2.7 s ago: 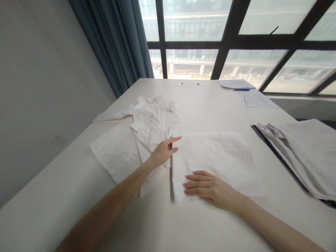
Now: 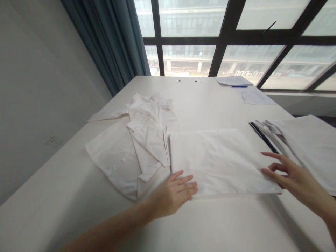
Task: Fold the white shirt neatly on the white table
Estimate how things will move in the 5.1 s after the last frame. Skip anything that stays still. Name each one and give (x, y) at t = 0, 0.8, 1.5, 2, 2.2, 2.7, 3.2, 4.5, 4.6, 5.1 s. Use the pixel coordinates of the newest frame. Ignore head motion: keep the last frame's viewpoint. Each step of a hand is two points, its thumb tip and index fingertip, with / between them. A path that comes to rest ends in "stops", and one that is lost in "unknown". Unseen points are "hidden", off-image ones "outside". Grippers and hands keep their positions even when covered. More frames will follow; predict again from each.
folded white shirt: (216, 162) (214, 162) (212, 163) (212, 164) (212, 167) (212, 171) (211, 175) stops
left hand: (191, 197)/(198, 193) (186, 193)/(196, 194) (189, 200)/(193, 200) (191, 200)/(191, 201) (186, 199)/(190, 200) (169, 138)/(181, 134) (170, 138)/(178, 139) (184, 151)/(179, 135) (181, 151)/(176, 136) (176, 145)/(175, 136)
right hand: (260, 170)/(259, 155) (253, 169)/(253, 173) (257, 178)/(256, 160) (224, 175)/(216, 160) (222, 184)/(215, 164) (220, 155)/(214, 149) (202, 155)/(197, 142) (212, 153)/(211, 139) (218, 149)/(218, 136) (230, 143)/(231, 135)

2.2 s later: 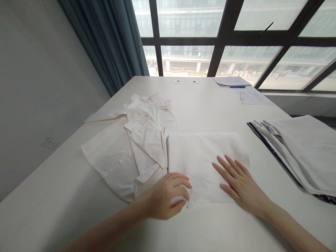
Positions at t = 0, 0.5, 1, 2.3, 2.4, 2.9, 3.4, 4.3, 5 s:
folded white shirt: (210, 168) (210, 172) (209, 176) (209, 176) (209, 176) (211, 176) (213, 192) (210, 182) (211, 183)
left hand: (183, 201)/(188, 203) (166, 139)/(179, 135) (168, 139)/(176, 140) (182, 152)/(177, 136) (180, 152)/(174, 137) (174, 146)/(173, 137) (173, 147)/(176, 143) (170, 142)/(171, 138) (170, 137)/(170, 139)
right hand: (220, 185)/(213, 166) (218, 156)/(212, 150) (200, 157)/(195, 143) (210, 154)/(210, 140) (216, 150)/(217, 136) (228, 144)/(229, 136) (228, 144)/(227, 138) (234, 142)/(233, 141) (233, 143)/(233, 141)

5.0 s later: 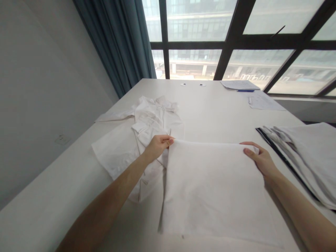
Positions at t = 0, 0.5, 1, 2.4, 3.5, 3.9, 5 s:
folded white shirt: (218, 189) (218, 193) (219, 197) (218, 199) stops
left hand: (177, 140)/(177, 142) (185, 147)/(187, 147) (195, 163)/(193, 156) (199, 166)/(191, 164) (198, 167)/(190, 162) (203, 168)/(189, 162) (200, 169)/(186, 161)
right hand: (242, 149)/(242, 147) (223, 155)/(216, 148) (203, 166)/(202, 160) (202, 169)/(201, 163) (202, 170)/(201, 163) (202, 170)/(202, 162) (203, 166)/(206, 161)

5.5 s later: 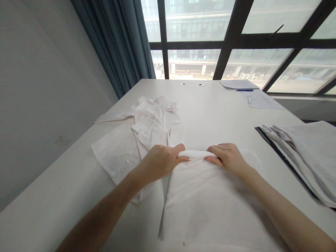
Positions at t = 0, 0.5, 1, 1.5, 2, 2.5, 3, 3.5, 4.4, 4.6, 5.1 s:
folded white shirt: (216, 198) (216, 202) (215, 202) (214, 200) (214, 200) (215, 201) (215, 201) (215, 202) (214, 200) (211, 199) (206, 199)
left hand: (188, 158)/(180, 155) (189, 159)/(181, 156) (187, 155)/(179, 154) (186, 152)/(184, 154) (189, 157)/(187, 155) (186, 157)/(186, 156) (186, 157)/(186, 156) (185, 157)/(186, 156) (185, 156)/(185, 155) (181, 154)/(181, 153) (184, 153)/(179, 156)
right hand: (205, 157)/(210, 157) (202, 159)/(210, 161) (198, 155)/(201, 159) (197, 154)/(205, 160) (198, 154)/(202, 160) (199, 153)/(202, 159) (199, 154)/(203, 160) (200, 154)/(202, 160) (202, 154)/(203, 159) (205, 152)/(208, 158) (203, 151)/(207, 156)

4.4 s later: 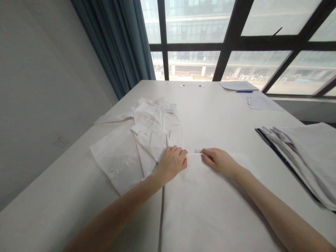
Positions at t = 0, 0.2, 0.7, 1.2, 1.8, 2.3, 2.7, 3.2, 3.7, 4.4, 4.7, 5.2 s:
folded white shirt: (214, 203) (211, 202) (206, 202) (206, 202) (204, 202) (202, 201) (202, 201) (202, 201) (203, 201) (205, 200) (208, 199) (208, 200)
left hand: (185, 158)/(185, 157) (181, 155)/(181, 154) (184, 155)/(179, 158) (187, 156)/(180, 157) (185, 155)/(184, 158) (184, 154)/(178, 160) (184, 153)/(181, 158) (186, 154)/(182, 158) (186, 155)/(182, 158) (180, 155)/(172, 158) (175, 156)/(168, 156) (171, 158)/(168, 155)
right hand: (202, 155)/(203, 161) (205, 154)/(208, 160) (203, 153)/(207, 158) (203, 153)/(207, 158) (204, 153)/(209, 159) (205, 152)/(216, 159) (206, 152)/(215, 159) (207, 150)/(217, 159) (208, 149)/(217, 158) (212, 147)/(221, 155) stops

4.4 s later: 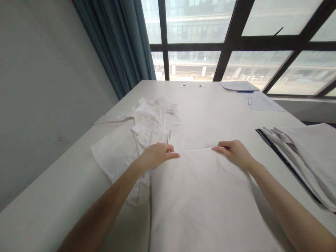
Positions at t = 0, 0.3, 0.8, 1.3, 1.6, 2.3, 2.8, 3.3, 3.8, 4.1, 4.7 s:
folded white shirt: (206, 200) (208, 200) (209, 200) (208, 200) (207, 198) (206, 191) (208, 190) (210, 194) (212, 193) stops
left hand: (180, 155)/(172, 158) (176, 156)/(169, 156) (172, 158)/(169, 155) (163, 161)/(167, 156) (165, 152)/(169, 150) (187, 152)/(184, 141) (187, 151)/(178, 157) (196, 162)/(184, 164) (191, 165)/(182, 164) (192, 166)/(184, 165) (192, 165)/(185, 165)
right hand: (213, 147)/(221, 155) (215, 146)/(222, 154) (214, 147)/(221, 154) (214, 147)/(219, 153) (214, 145)/(219, 153) (199, 157)/(195, 148) (202, 153)/(201, 149) (203, 160)/(199, 153) (204, 159)/(200, 153) (203, 161)/(199, 156) (206, 158)/(202, 155)

